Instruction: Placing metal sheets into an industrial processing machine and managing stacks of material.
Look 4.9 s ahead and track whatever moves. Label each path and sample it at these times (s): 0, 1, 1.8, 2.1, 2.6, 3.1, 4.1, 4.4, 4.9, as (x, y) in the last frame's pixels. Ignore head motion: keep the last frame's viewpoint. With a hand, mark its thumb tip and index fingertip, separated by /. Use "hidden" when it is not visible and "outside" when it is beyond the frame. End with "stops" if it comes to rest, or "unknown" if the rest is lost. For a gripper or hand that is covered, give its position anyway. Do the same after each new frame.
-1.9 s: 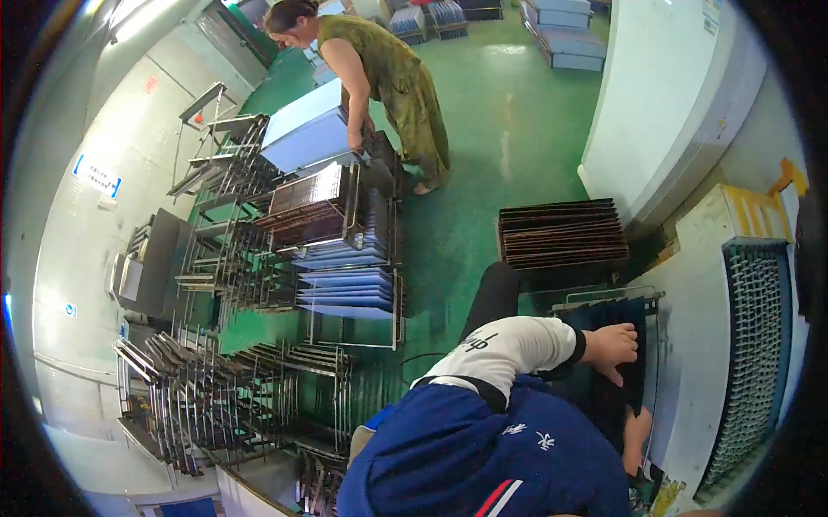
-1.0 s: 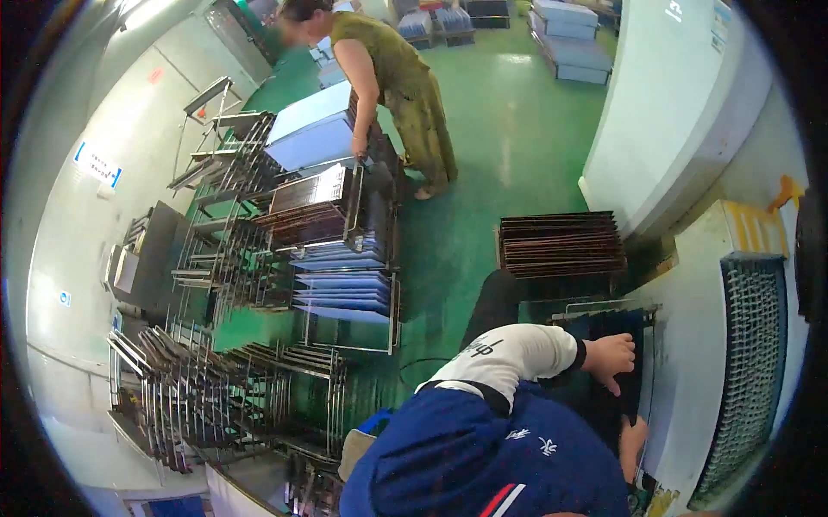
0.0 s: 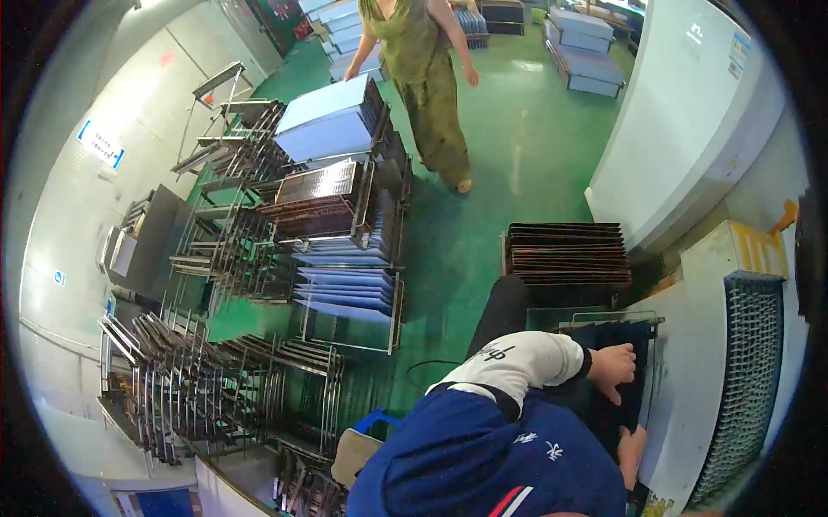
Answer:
blue metal sheet: hidden hidden (737, 406) (742, 390) (749, 372) (749, 371) (762, 379) (765, 377) (770, 368)

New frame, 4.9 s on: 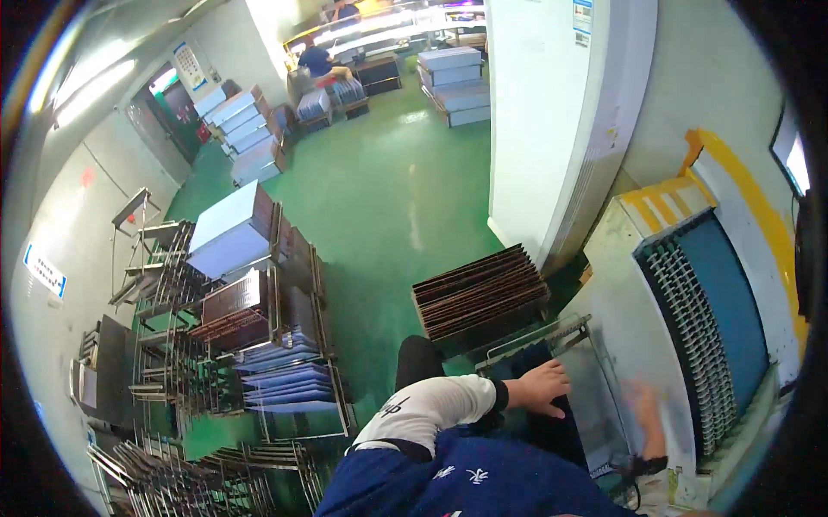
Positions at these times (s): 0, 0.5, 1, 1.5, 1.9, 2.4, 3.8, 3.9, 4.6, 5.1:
blue metal sheet: hidden hidden hidden hidden hidden hidden (677, 412) (693, 410) (704, 358) (703, 348)
left hand: (558, 416)/(564, 393) (550, 420)/(569, 392) (545, 425)/(570, 393) (550, 416)/(572, 393) (552, 418)/(561, 400) (552, 418)/(550, 403) (548, 411)/(545, 395) (548, 410)/(545, 394) (545, 405)/(541, 389) (540, 405)/(540, 391)
right hand: (624, 396)/(627, 384) (569, 433)/(573, 435) (567, 436)/(573, 435) (571, 439)/(577, 439) (570, 444)/(578, 445) (583, 443)/(593, 441) (695, 481)/(705, 473) (708, 481)/(717, 475) (688, 409)/(684, 410) (675, 392)/(668, 392)

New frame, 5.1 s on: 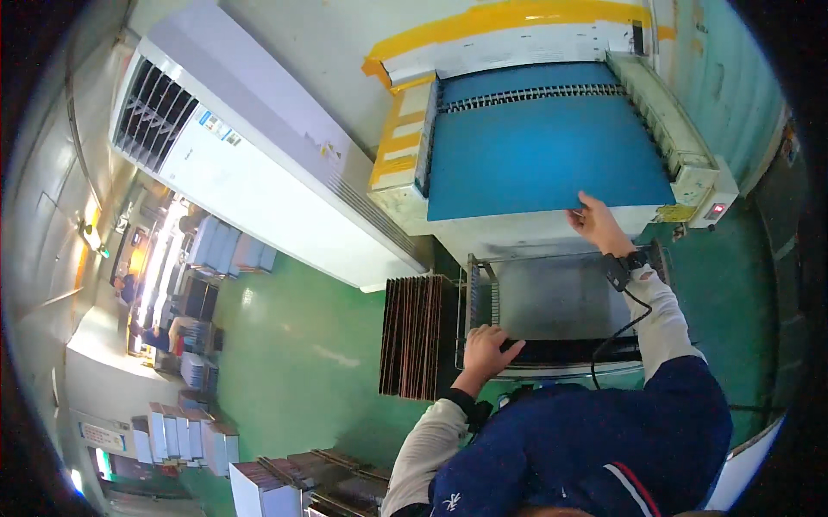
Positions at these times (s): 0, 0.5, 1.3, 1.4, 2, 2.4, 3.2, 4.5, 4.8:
blue metal sheet: (543, 155) (554, 142) (497, 154) stops
right hand: (580, 191)/(577, 199) (576, 184)/(572, 193) (571, 314)/(573, 314) (577, 323)/(577, 321) (582, 323)/(583, 323) (585, 326)/(585, 322) (588, 324)/(591, 316) stops

